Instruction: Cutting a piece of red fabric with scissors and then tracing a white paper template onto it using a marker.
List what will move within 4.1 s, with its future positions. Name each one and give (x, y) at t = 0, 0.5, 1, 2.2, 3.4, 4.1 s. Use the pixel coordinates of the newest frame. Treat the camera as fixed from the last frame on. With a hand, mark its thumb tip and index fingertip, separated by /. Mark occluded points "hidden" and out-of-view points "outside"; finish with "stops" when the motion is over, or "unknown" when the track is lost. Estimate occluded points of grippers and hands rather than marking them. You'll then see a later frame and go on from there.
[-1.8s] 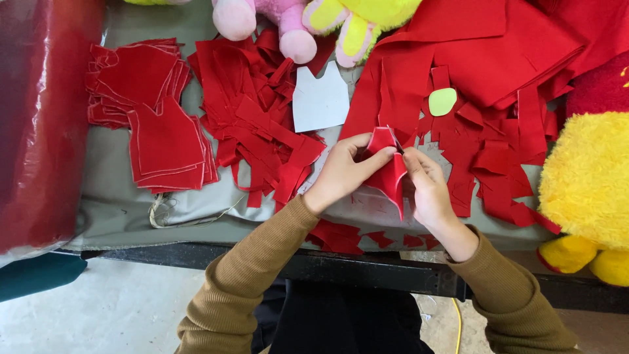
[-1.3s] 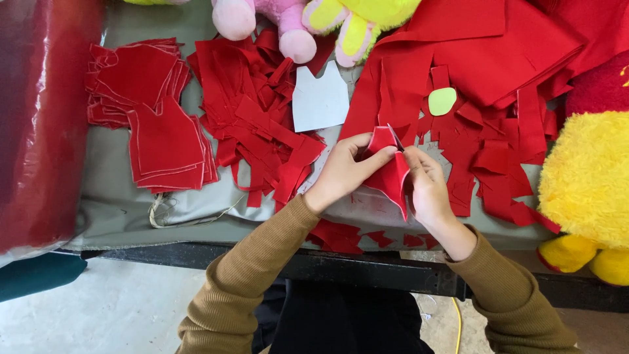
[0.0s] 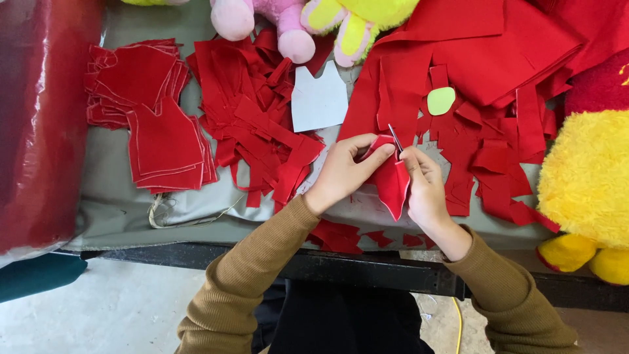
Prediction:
red vest-shaped fabric piece: (391, 175) (387, 174) (366, 182) (369, 185) (388, 158) (391, 159)
black thread snips: (398, 146) (422, 137) (405, 149) (401, 153) (435, 140) (450, 139)
left hand: (393, 146)/(396, 152) (378, 137)/(384, 143) (386, 145)/(393, 151) (390, 148)/(399, 154) (390, 151)/(392, 134) (391, 150)/(393, 130)
right hand: (403, 148)/(395, 168) (428, 140)/(412, 150) (414, 151)/(402, 164) (408, 151)/(403, 169) (412, 146)/(422, 160) (427, 142)/(426, 141)

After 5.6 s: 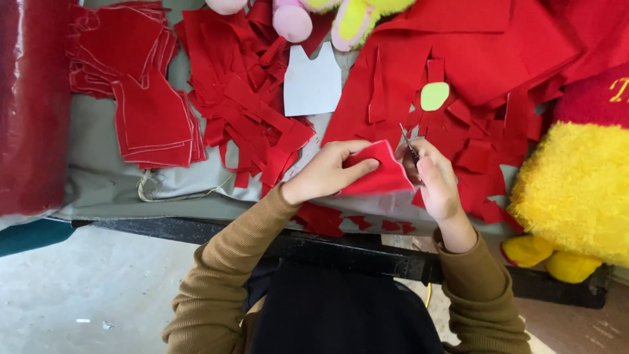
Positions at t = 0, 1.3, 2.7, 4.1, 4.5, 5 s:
red vest-shaped fabric piece: (379, 171) (357, 165) (356, 165) (354, 162) (357, 167) (356, 168)
black thread snips: (412, 149) (385, 157) (382, 158) (400, 148) (388, 158) (385, 158)
left hand: (377, 164)/(387, 159) (373, 151)/(374, 145) (371, 149)/(373, 145) (369, 148)/(368, 145) (374, 152)/(376, 151) (372, 154)/(375, 149)
right hand: (421, 155)/(396, 156) (385, 162)/(382, 169) (388, 164)/(380, 170) (406, 151)/(395, 162) (391, 163)/(386, 170) (387, 163)/(382, 172)

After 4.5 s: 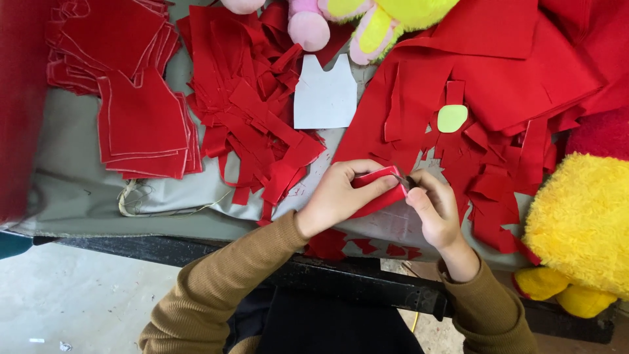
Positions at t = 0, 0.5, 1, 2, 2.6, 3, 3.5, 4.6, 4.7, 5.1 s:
black thread snips: (406, 182) (403, 182) (403, 181) (420, 170) (411, 187) (418, 185) (415, 185) stops
left hand: (399, 177)/(400, 176) (398, 179)/(399, 173) (399, 179)/(400, 174) (397, 182)/(393, 162) (393, 175)/(388, 169) (393, 177)/(392, 169) (393, 180)/(391, 173) stops
right hand: (410, 188)/(402, 194) (406, 188)/(398, 197) (409, 187)/(398, 199) (427, 176)/(407, 175) (418, 190)/(408, 203) (418, 189)/(414, 196) (414, 188)/(414, 194) (412, 187)/(411, 202) stops

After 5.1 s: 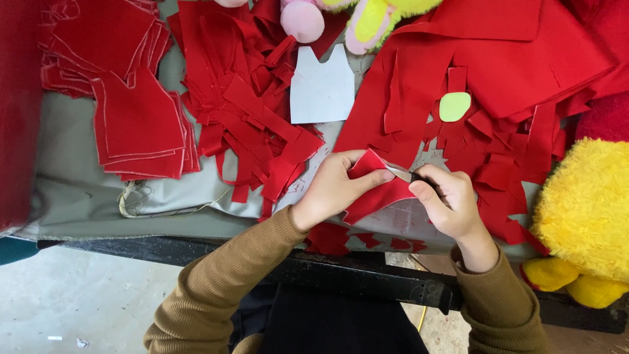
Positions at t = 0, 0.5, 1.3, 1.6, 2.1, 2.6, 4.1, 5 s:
red vest-shaped fabric piece: (377, 190) (378, 190) (380, 180) (376, 177) (377, 178) (374, 183) (349, 130) (354, 138)
black thread snips: (413, 177) (412, 178) (428, 170) (419, 166) (422, 164) (423, 170) (385, 180) (387, 185)
left hand: (396, 172)/(392, 168) (397, 173)/(393, 168) (371, 150)/(377, 145) (377, 145)/(383, 150) (398, 171)/(382, 155) (382, 153)/(375, 157) (379, 151)/(376, 156) (385, 170)/(373, 156)
right hand: (413, 180)/(415, 197) (415, 179)/(415, 198) (440, 174)/(416, 183) (430, 170)/(406, 169) (404, 166)/(403, 166) (404, 171)/(403, 180) (388, 184)/(370, 195) (389, 186)/(371, 193)

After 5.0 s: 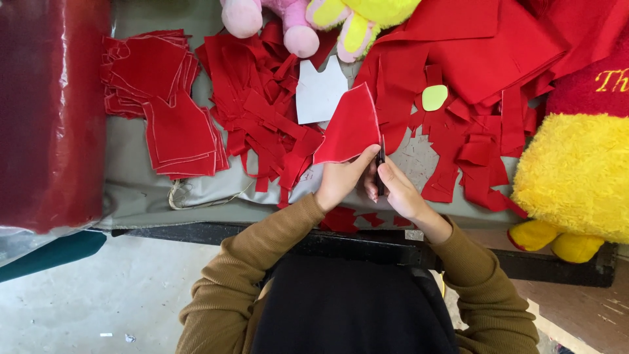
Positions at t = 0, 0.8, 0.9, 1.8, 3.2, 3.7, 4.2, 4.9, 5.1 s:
left hand: (379, 152)/(368, 141) (380, 151)/(367, 133) (379, 149)/(365, 131) (376, 146)/(360, 124) (380, 150)/(366, 129) stops

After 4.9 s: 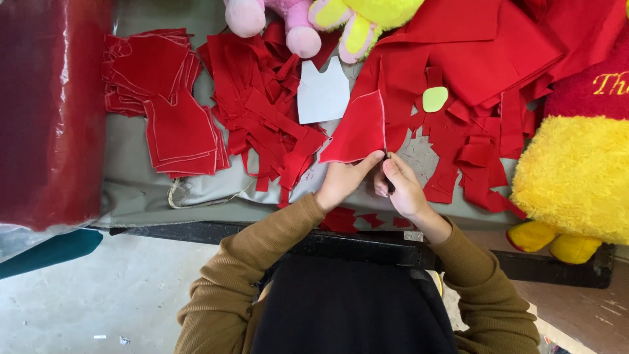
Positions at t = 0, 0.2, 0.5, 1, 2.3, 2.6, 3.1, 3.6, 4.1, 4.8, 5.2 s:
red vest-shaped fabric piece: (359, 131) (359, 131) (359, 131) (360, 132) (369, 139) (370, 139) (369, 138) (357, 128) (375, 139) (373, 133) (378, 138)
black thread snips: (387, 163) (387, 163) (388, 163) (389, 163) (394, 170) (396, 170) (396, 168) (395, 157) (422, 146) (417, 147) (436, 151)
left hand: (382, 153)/(367, 128) (382, 153)/(366, 128) (382, 153)/(366, 129) (384, 154)/(369, 130) (400, 173)/(389, 159) (401, 173)/(392, 161) (402, 171)/(392, 166) (386, 150)/(371, 130) (401, 161)/(390, 137) (354, 123)/(359, 109) (361, 130)/(366, 120)
right hand: (387, 159)/(381, 171) (387, 159)/(381, 171) (389, 157)/(384, 171) (389, 158)/(382, 170) (397, 153)/(381, 158) (397, 153)/(384, 160) (398, 154)/(385, 162) (398, 154)/(382, 158) (400, 148)/(404, 147) (403, 149)/(402, 155) (410, 149)/(410, 148)

